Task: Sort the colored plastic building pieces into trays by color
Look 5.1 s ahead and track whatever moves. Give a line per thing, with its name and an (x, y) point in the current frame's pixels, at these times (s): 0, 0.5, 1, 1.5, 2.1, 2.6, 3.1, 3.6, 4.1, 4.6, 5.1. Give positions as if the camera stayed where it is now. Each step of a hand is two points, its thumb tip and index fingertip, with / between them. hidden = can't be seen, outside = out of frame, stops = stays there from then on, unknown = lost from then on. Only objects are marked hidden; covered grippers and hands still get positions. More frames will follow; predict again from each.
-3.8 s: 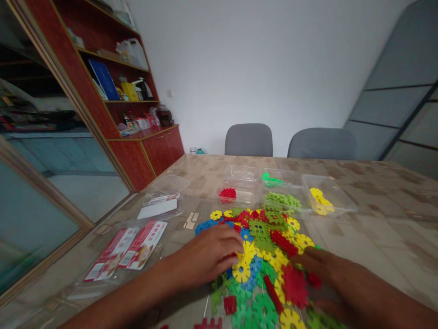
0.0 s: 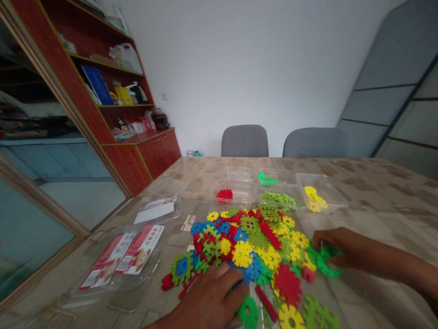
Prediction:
pile of mixed colored building pieces: (248, 258) (248, 258) (248, 258) (248, 258) (248, 258) (248, 258) (247, 251) (245, 249) stops
bunch of green gear pieces: (327, 260) (320, 260) (318, 260) (290, 263) (277, 243) (275, 186) stops
green gear piece: (248, 313) (248, 313) (244, 319) (260, 290) (270, 244) hidden hidden hidden hidden hidden hidden
blue gear piece: hidden hidden hidden hidden hidden hidden (228, 279) (228, 279) (228, 279) (228, 279) (223, 292)
left hand: (238, 326)/(247, 292) outside/(244, 287) outside/(247, 311) (251, 295)/(252, 289) (246, 263)/(248, 256) (230, 252)/(236, 253) (230, 295)/(234, 285) (229, 287)/(236, 282) (226, 291)/(236, 271) (228, 313)/(236, 278) (227, 321)/(236, 288)
right hand: (340, 261)/(319, 255) (328, 267)/(306, 253) (319, 265)/(307, 259) (282, 265)/(279, 263) (271, 239)/(271, 238) (279, 168)/(280, 167) (298, 259)/(294, 258) (277, 274)/(269, 281) (253, 273)/(247, 264) (253, 279)/(249, 266) (259, 281)/(254, 260)

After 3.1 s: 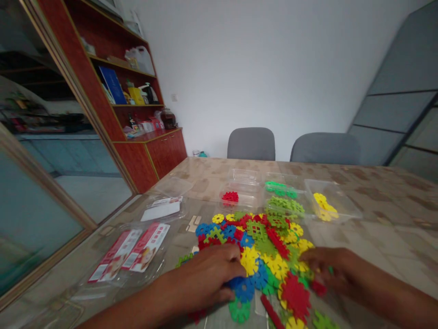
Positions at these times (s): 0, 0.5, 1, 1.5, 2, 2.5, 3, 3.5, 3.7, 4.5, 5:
blue gear piece: (243, 288) (243, 288) (243, 288) (243, 288) (233, 300) (229, 299) (229, 281) (232, 282) (232, 284) (227, 281) (229, 250)
bunch of blue gear pieces: hidden hidden (246, 297) (246, 297) (246, 297) (246, 297) (249, 298) (246, 307) (245, 313) (246, 321) (254, 267)
left hand: (235, 302)/(238, 292) (233, 293)/(240, 289) (230, 297)/(241, 278) (232, 321)/(240, 285) outside/(241, 296) (231, 311)/(234, 305) (224, 292)/(229, 290) (229, 297)/(241, 285) (229, 299)/(241, 282) (225, 289)/(230, 281) (226, 253)/(232, 251)
right hand: (307, 270)/(302, 268) (284, 285)/(276, 292) (258, 281)/(252, 271) (258, 287)/(254, 273) (264, 290)/(259, 267) (261, 290)/(258, 274) (263, 297)/(262, 299) (260, 305)/(256, 306) (264, 321)/(257, 313) (255, 313)/(250, 318) (259, 272)/(260, 273)

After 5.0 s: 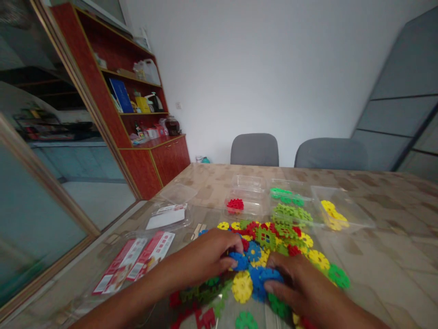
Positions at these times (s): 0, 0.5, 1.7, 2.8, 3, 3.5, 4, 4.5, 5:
blue gear piece: (238, 261) (245, 175) (248, 184) stops
bunch of blue gear pieces: (265, 280) (257, 176) (254, 183) stops
small bunch of green gear pieces: (246, 322) (246, 322) (246, 322) outside outside (245, 326) outside (251, 317) (242, 320)
handful of green gear pieces: hidden hidden (279, 298) (277, 307) (279, 310) (277, 325) outside (286, 323) (287, 314)
left hand: (234, 264)/(240, 261) (252, 170)/(250, 166) (259, 293)/(262, 286) outside/(272, 311) outside/(267, 317) outside/(261, 307) outside/(262, 310) outside/(256, 311) (233, 320)/(246, 305)
right hand: (269, 285)/(270, 286) (256, 178)/(257, 175) unknown

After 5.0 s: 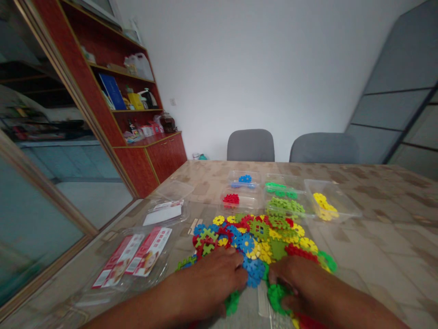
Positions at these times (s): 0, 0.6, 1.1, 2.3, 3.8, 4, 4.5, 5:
small bunch of green gear pieces: (233, 302) (238, 306) (224, 309) (235, 266) (275, 184) stops
handful of green gear pieces: (278, 298) (277, 296) (278, 295) (278, 293) (287, 185) (283, 188) stops
bunch of red toothed pieces: (301, 253) (301, 253) (301, 253) (301, 253) (301, 253) (301, 253) (301, 253) (293, 256)
left hand: (228, 306)/(240, 292) (239, 299)/(241, 299) (214, 313)/(229, 295) (225, 269)/(225, 269) (280, 184)/(277, 186) (283, 173)/(279, 173) (215, 221)/(222, 213) (217, 277)/(219, 244)
right hand: (296, 305)/(278, 294) (296, 301)/(280, 294) (296, 300)/(277, 290) (294, 300)/(278, 292) (285, 181)/(285, 182) (291, 175)/(290, 175) (334, 253)/(321, 239) (301, 284)/(289, 249)

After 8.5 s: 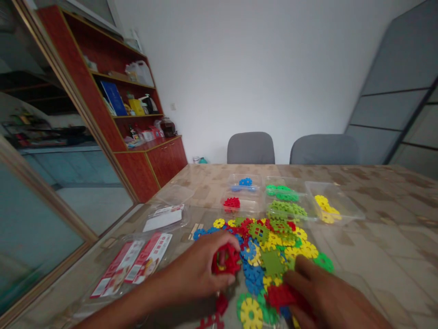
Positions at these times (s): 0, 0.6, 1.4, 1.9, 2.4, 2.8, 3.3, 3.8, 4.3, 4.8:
bunch of red ring pieces: (227, 261) (234, 203) (251, 208) (237, 202) stops
bunch of red toothed pieces: (284, 296) (248, 204) (250, 204) stops
bunch of olive green square pieces: (273, 263) (273, 263) (273, 263) (273, 263) (273, 263) (276, 263) (280, 259) (279, 265) (287, 206) (280, 205)
left hand: (228, 277)/(237, 255) (241, 194)/(241, 189) (250, 207)/(254, 214) outside/(219, 277) outside (259, 285)/(267, 278) (251, 268)/(259, 268) (249, 266)/(257, 267) (248, 265)/(257, 267) (246, 261)/(255, 264)
right hand: (294, 288)/(287, 288) (251, 197)/(251, 193) (295, 231)/(291, 239) unknown

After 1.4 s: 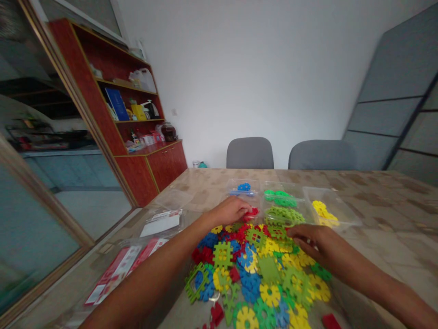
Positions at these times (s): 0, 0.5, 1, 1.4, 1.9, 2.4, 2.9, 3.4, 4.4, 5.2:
bunch of red ring pieces: (249, 214) (235, 208) stops
bunch of olive green square pieces: (270, 270) (270, 270) (270, 270) (275, 270) (277, 266) (277, 272) (285, 212) (278, 211) (275, 214) (283, 214)
left hand: (248, 213)/(252, 219) outside/(215, 284) outside (256, 293)/(264, 286) (248, 275)/(256, 276) (246, 273)/(254, 274) (245, 272)/(254, 274) (243, 268)/(252, 271) (242, 269)/(252, 272) (230, 247)/(239, 237)

